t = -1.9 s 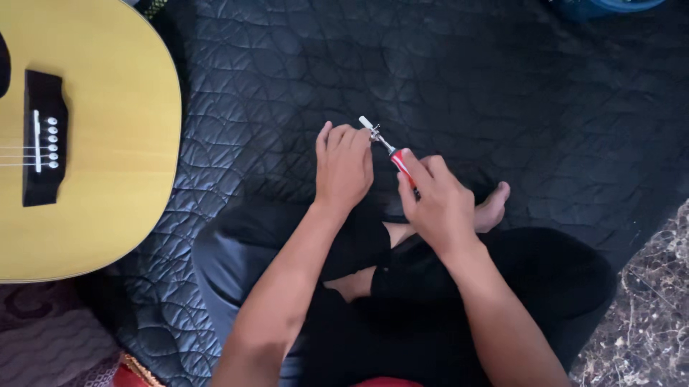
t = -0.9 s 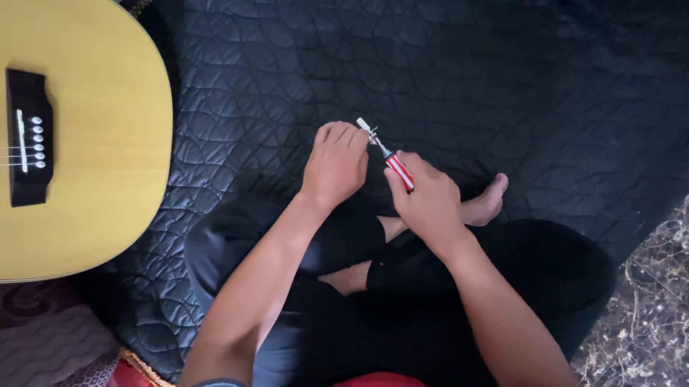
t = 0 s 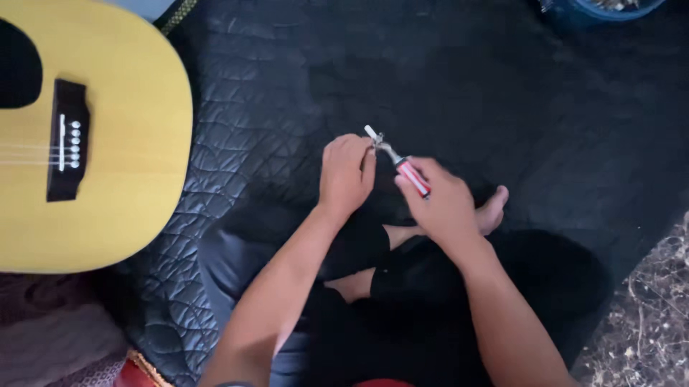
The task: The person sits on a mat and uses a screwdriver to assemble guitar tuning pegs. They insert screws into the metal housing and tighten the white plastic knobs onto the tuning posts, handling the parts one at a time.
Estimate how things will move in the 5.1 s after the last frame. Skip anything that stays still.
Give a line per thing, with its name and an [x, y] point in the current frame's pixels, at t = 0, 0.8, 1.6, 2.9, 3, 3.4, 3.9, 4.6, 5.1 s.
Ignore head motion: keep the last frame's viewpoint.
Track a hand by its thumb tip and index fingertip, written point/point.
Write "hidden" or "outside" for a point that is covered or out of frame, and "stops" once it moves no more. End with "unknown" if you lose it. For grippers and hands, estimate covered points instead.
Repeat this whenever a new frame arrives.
stars-and-stripes handled screwdriver: [407, 172] [393, 175] [390, 172] [388, 171] [386, 174] [382, 173] [389, 172] [392, 175] [396, 172]
metal tuning peg strip with three white knobs: [366, 141] [346, 135] [353, 133] [349, 138] [348, 139] [342, 140] [352, 141] [352, 139] [357, 142]
left hand: [374, 152]/[372, 145] [334, 130]/[339, 137] [345, 133]/[347, 137] [362, 142]/[341, 132] [364, 141]/[338, 127] [368, 141]/[354, 133] [367, 140]/[363, 130] [367, 136]/[366, 132] [373, 140]/[370, 133]
right hand: [399, 178]/[407, 159] [391, 184]/[394, 162] [388, 181]/[393, 160] [380, 184]/[394, 158] [377, 186]/[390, 161] [376, 183]/[384, 164] [381, 181]/[392, 163] [391, 175]/[389, 163] [396, 176]/[391, 164]

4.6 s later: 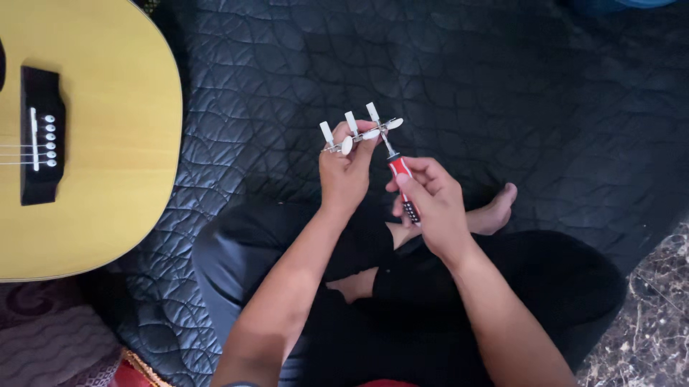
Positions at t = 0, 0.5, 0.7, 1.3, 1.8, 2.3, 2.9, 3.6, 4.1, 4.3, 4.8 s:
stars-and-stripes handled screwdriver: [401, 174] [405, 172] [407, 171] [398, 178] [433, 156] [397, 182] stops
metal tuning peg strip with three white knobs: [358, 134] [364, 138] [365, 137] [367, 133] [356, 119] [385, 137] [397, 141] [407, 152] [405, 152] [406, 153] [400, 145]
left hand: [375, 132]/[374, 126] [382, 137]/[378, 129] [383, 135]/[385, 127] [381, 136]/[384, 131] [365, 128]/[369, 127] [386, 149]/[395, 155] [393, 152]/[400, 160] [399, 162]/[401, 175] [398, 163]/[400, 178] [397, 164]/[398, 177] [392, 157]/[395, 171]
right hand: [400, 175]/[398, 160] [406, 176]/[400, 163] [403, 176]/[400, 163] [403, 174]/[394, 173] [435, 156]/[442, 142] [412, 151]/[421, 122] [408, 154]/[413, 141] [431, 146]/[441, 130] [435, 146]/[428, 143] [434, 148]/[424, 154] [404, 174]/[413, 155]

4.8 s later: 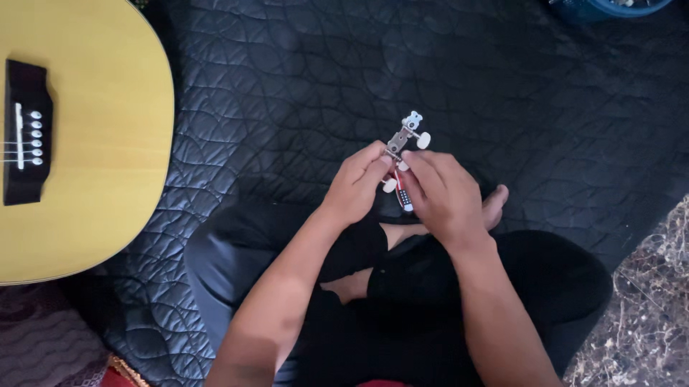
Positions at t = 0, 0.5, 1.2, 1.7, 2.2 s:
metal tuning peg strip with three white knobs: [396, 147] [398, 148] [386, 139] stops
left hand: [389, 159]/[391, 173] [389, 158]/[391, 173] [358, 135]/[389, 163] [364, 138]/[387, 168] [368, 137]/[383, 170]
right hand: [401, 175]/[409, 157] [402, 169]/[402, 160] [381, 186]/[383, 171] [392, 173]/[383, 188] [384, 178]/[382, 174]

